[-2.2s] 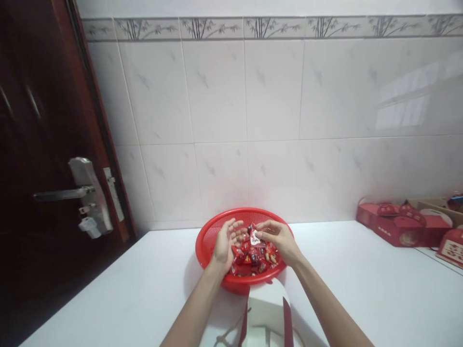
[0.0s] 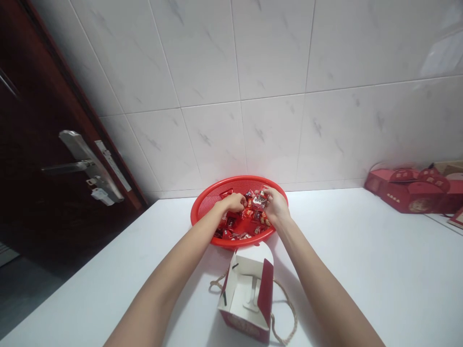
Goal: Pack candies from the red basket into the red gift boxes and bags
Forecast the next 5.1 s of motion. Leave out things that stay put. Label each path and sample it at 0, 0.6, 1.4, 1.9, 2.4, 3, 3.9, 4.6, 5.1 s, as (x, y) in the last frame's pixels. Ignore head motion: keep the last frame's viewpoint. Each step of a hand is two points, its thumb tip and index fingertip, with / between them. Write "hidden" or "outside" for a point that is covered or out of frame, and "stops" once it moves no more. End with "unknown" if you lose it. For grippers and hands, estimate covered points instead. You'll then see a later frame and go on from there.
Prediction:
left hand: (241, 212)/(245, 209) (245, 203)/(238, 200) (241, 238)/(237, 226) (242, 226)/(248, 215) (246, 203)/(244, 197) (241, 197)/(239, 196) (243, 199)/(241, 195) (243, 219)/(248, 220) (241, 216)/(246, 216)

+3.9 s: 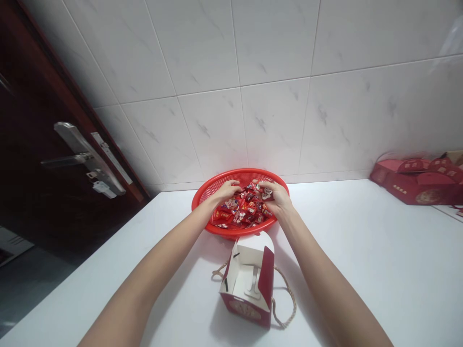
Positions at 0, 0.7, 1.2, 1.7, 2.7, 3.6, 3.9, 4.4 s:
left hand: (243, 191)/(242, 187) (243, 211)/(249, 212) (241, 208)/(247, 208) (250, 207)/(253, 205) (255, 212)/(255, 207) (268, 199)/(269, 191) (267, 201)/(265, 196) (267, 196)/(258, 184)
right hand: (257, 184)/(263, 181) (260, 183)/(265, 180) (263, 181)/(264, 178) (265, 180)/(266, 179) (266, 183)/(269, 180) (272, 177)/(273, 180) (266, 178)/(269, 177) (263, 181)/(268, 175)

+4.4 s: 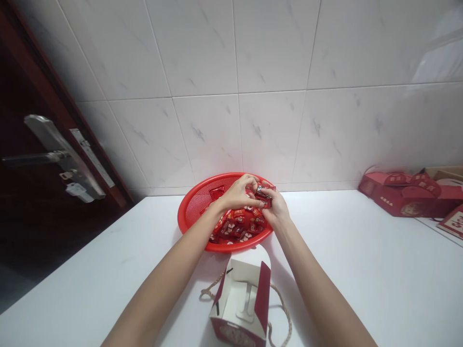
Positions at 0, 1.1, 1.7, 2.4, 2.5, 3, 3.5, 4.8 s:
left hand: (263, 205)/(254, 193) (244, 213)/(244, 208) (254, 211)/(257, 210) (229, 209)/(242, 203) (229, 209)/(243, 198) (233, 222)/(227, 221) (234, 229)/(229, 225) unknown

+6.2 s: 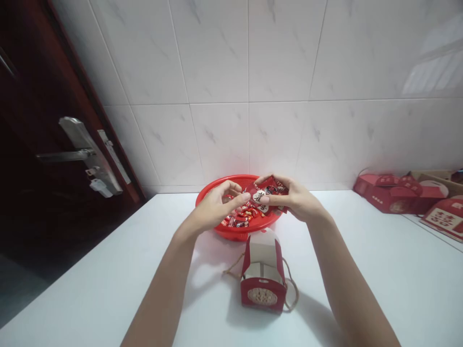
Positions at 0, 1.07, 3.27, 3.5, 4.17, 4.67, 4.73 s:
red gift box with rope handles: (263, 276) (267, 287) hidden (271, 303) (275, 298) stops
handful of wrapped candies: (273, 194) (259, 264) (267, 291) (269, 300) (270, 297) (267, 294) (267, 294)
left hand: (253, 198)/(245, 201) (245, 292)/(232, 273) unknown
right hand: (258, 203)/(256, 188) (265, 292)/(260, 271) (272, 283)/(264, 291) (280, 305)/(271, 319) (291, 295)/(290, 307) unknown

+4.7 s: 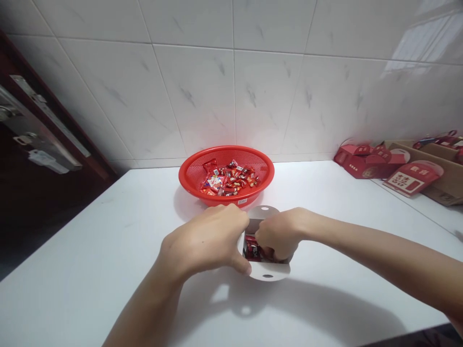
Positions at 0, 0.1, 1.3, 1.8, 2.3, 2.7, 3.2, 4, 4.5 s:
red gift box with rope handles: (265, 251) (266, 251) (268, 251) (269, 253) (253, 251) (253, 246) stops
handful of wrapped candies: (260, 249) (260, 249) hidden (262, 252) (251, 249) (251, 249) hidden hidden hidden
left hand: (248, 272)/(234, 251) (248, 272)/(234, 251) (250, 272)/(235, 253) (251, 273)/(236, 255) (223, 248)/(220, 243) (236, 245)/(237, 243) (244, 244)/(250, 236) (249, 234)/(236, 235) (249, 237)/(250, 212)

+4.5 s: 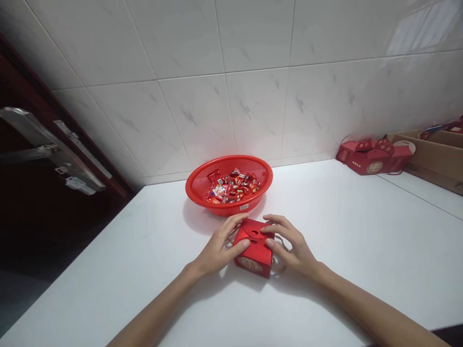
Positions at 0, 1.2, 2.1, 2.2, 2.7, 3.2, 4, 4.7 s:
red gift box with rope handles: (254, 249) (259, 251) (263, 241) (269, 238) (274, 226) (269, 222) (280, 237) (283, 235)
left hand: (249, 240)/(250, 217) (252, 237)/(250, 222) (257, 206)/(263, 194) (262, 201)/(267, 192) (271, 191)/(270, 188) (266, 195)/(262, 182) (275, 227)/(267, 229) (281, 226)/(278, 203)
right hand: (268, 240)/(261, 233) (279, 213)/(275, 207) (258, 193)/(258, 192) (261, 191)/(260, 189) (260, 198)/(259, 181) (259, 180)/(258, 173) (274, 211)/(264, 208) (284, 205)/(276, 201)

